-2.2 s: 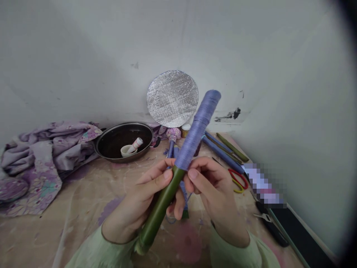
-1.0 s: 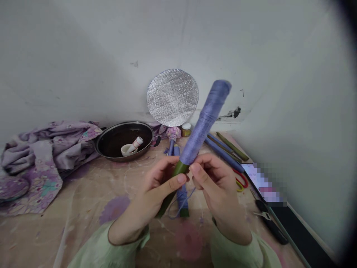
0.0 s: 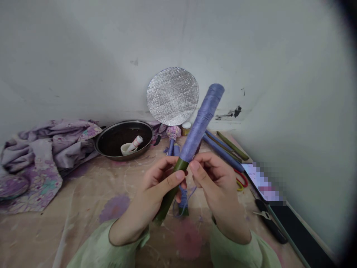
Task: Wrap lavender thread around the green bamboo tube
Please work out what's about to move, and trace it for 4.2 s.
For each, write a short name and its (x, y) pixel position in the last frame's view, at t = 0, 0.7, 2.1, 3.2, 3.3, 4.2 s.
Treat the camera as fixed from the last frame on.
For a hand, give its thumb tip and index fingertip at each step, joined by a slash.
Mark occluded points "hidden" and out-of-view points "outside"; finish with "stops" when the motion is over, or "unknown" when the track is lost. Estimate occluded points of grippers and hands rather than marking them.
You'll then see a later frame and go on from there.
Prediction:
left hand: (188, 170)/(188, 167) (191, 175)/(182, 164) (187, 174)/(187, 157) (184, 175)/(183, 157) (184, 174)/(184, 158) (179, 171)/(182, 164)
right hand: (188, 159)/(191, 170) (187, 161)/(190, 171) (190, 159)/(194, 171) (187, 167)/(191, 174) (189, 166)/(192, 174) (187, 163)/(190, 170)

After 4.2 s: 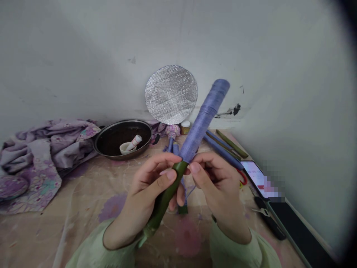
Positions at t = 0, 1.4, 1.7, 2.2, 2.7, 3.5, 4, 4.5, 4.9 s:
green bamboo tube partly wrapped in lavender thread: (188, 153) (198, 149) (193, 148) (191, 150) stops
left hand: (179, 170)/(182, 163) (185, 178)/(180, 164) (181, 174)/(182, 161) (179, 172)/(187, 166) (173, 169)/(187, 178) (184, 180)/(190, 177) (179, 177)/(178, 161) stops
right hand: (187, 162)/(190, 169) (183, 162)/(186, 165) (185, 160)/(185, 158) (190, 162)/(192, 170) (189, 164)/(192, 172) (189, 164)/(194, 177) stops

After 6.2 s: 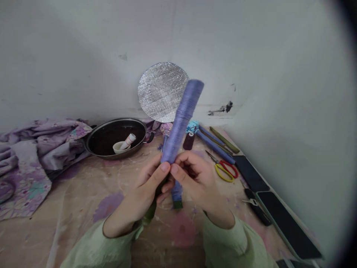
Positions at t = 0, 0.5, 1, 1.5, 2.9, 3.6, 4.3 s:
left hand: (172, 160)/(173, 171) (175, 162)/(173, 178) (178, 163)/(175, 180) (165, 158)/(167, 173) (170, 158)/(170, 170) (171, 167)/(167, 164) (170, 161)/(172, 165)
right hand: (166, 167)/(173, 173) (236, 159)/(239, 154) unknown

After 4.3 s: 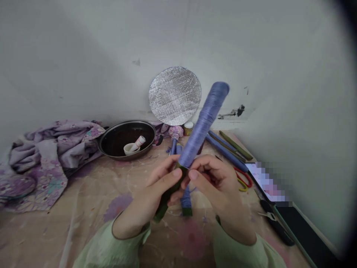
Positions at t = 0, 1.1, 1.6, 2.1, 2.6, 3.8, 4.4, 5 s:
green bamboo tube partly wrapped in lavender thread: (186, 158) (188, 156) (190, 153) (190, 153) (187, 154) (192, 166) (186, 167) (185, 163)
left hand: (187, 167)/(188, 171) (198, 179)/(193, 162) (193, 172)/(179, 166) (191, 170)/(181, 161) (182, 162)/(181, 156) (183, 173)/(184, 156) (180, 172)/(194, 156) (182, 172)/(183, 142)
right hand: (185, 171)/(189, 177) (188, 167)/(193, 173) (190, 163)/(194, 172) (190, 162)/(195, 172) (188, 160)/(193, 170) (195, 167)/(180, 173) (185, 168)/(187, 184) (185, 165)/(187, 176)

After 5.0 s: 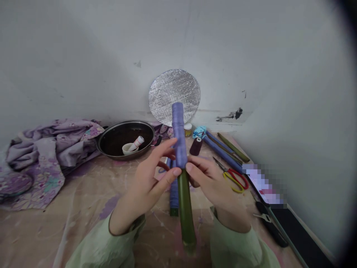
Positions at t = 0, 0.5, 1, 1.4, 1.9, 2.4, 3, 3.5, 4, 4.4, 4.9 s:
green bamboo tube partly wrapped in lavender thread: (181, 162) (196, 146) (191, 145) (190, 148) (191, 148) (189, 150) (191, 153) (191, 150) (197, 146) (193, 147) (189, 145)
left hand: (178, 170)/(180, 141) (180, 169)/(191, 152) (179, 170)/(185, 146) (184, 169)/(186, 149) (181, 170)/(183, 158) (175, 167)/(181, 155) (180, 168)/(186, 174) (185, 165)/(188, 162) (183, 171)/(192, 156) (186, 171)/(185, 151) (183, 166)/(180, 149)
right hand: (181, 163)/(183, 174) (189, 153)/(186, 154) (188, 155)/(188, 156) (189, 158)/(192, 165) (190, 158)/(191, 165) (189, 160)/(192, 167) (190, 159)/(188, 162) (187, 157)/(188, 162) (187, 155)/(190, 157) (188, 160)/(188, 157) (190, 157)/(194, 162)

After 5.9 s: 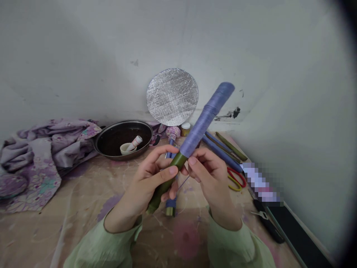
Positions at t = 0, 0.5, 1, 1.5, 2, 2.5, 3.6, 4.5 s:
green bamboo tube partly wrapped in lavender thread: (187, 147) (186, 148) (188, 152) (192, 146) (187, 145) (181, 143) (185, 153) (185, 155)
left hand: (179, 167)/(178, 153) (174, 166)/(177, 152) (171, 164)/(179, 162) (180, 172)/(184, 155) (179, 169)/(179, 150) (176, 166)/(173, 148) (167, 169)/(178, 161) (164, 168)/(174, 169)
right hand: (187, 156)/(189, 165) (188, 156)/(188, 165) (186, 163)/(179, 156) (184, 153)/(184, 158) (182, 158)/(183, 152) (190, 153)/(190, 161) (187, 162)/(187, 171) (188, 166)/(186, 171)

